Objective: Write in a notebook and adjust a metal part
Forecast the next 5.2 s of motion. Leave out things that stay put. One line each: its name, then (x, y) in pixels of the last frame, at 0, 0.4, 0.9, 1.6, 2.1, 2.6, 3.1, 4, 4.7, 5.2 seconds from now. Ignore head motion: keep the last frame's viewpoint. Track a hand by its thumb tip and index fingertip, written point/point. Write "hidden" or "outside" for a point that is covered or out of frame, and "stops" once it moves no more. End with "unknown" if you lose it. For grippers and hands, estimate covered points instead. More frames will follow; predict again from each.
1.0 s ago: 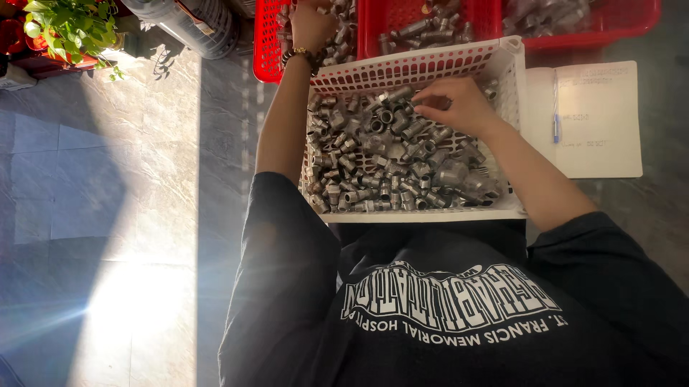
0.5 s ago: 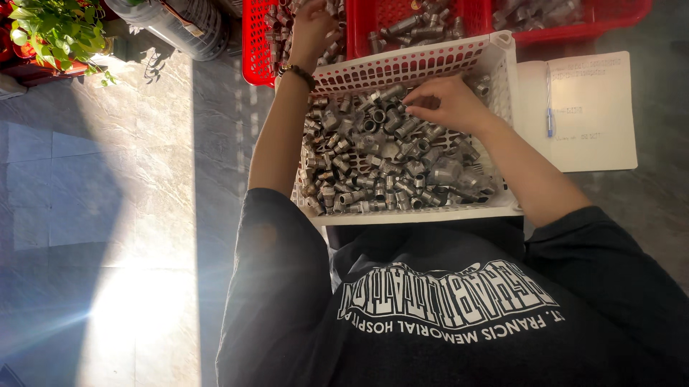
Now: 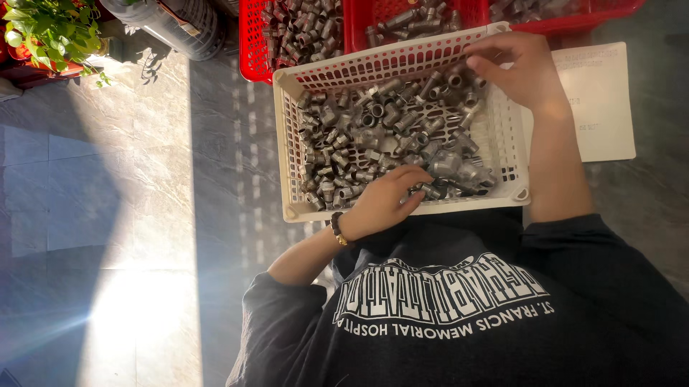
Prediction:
blue and white pen: (551, 86) (552, 77) (555, 71) (668, 61) (667, 81) (667, 80) (666, 78) (547, 111) stops
left hand: (421, 192)/(431, 179) (435, 203)/(441, 192) (435, 203)/(441, 193) (436, 204)/(441, 194) (437, 206)/(441, 197) (437, 206)/(442, 199) (435, 206)/(440, 200) (352, 128)/(349, 132) (354, 105)/(349, 107) (407, 99)/(405, 78)
right hand: (465, 62)/(464, 54) (540, 67)/(553, 67) (551, 73)/(559, 73) outside/(662, 43) (624, 48)/(637, 63) (625, 59)/(638, 69) (633, 56)/(641, 67) (560, 75)/(544, 67) (443, 59)/(437, 57) (413, 101)/(407, 73)

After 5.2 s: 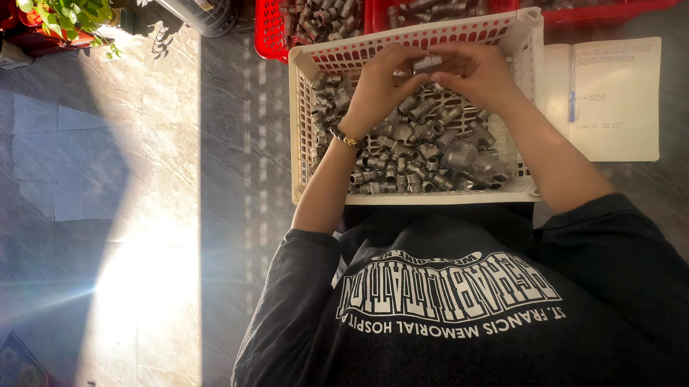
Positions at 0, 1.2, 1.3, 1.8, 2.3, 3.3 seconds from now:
left hand: (426, 75)/(426, 54) (423, 86)/(429, 60) (425, 85)/(426, 58) (430, 88)/(430, 66) (434, 88)/(432, 66) (423, 80)/(423, 68)
right hand: (431, 78)/(428, 49) (429, 92)/(437, 63) (433, 90)/(441, 61) (430, 92)/(435, 64) (427, 90)/(431, 66) (440, 80)/(442, 64)

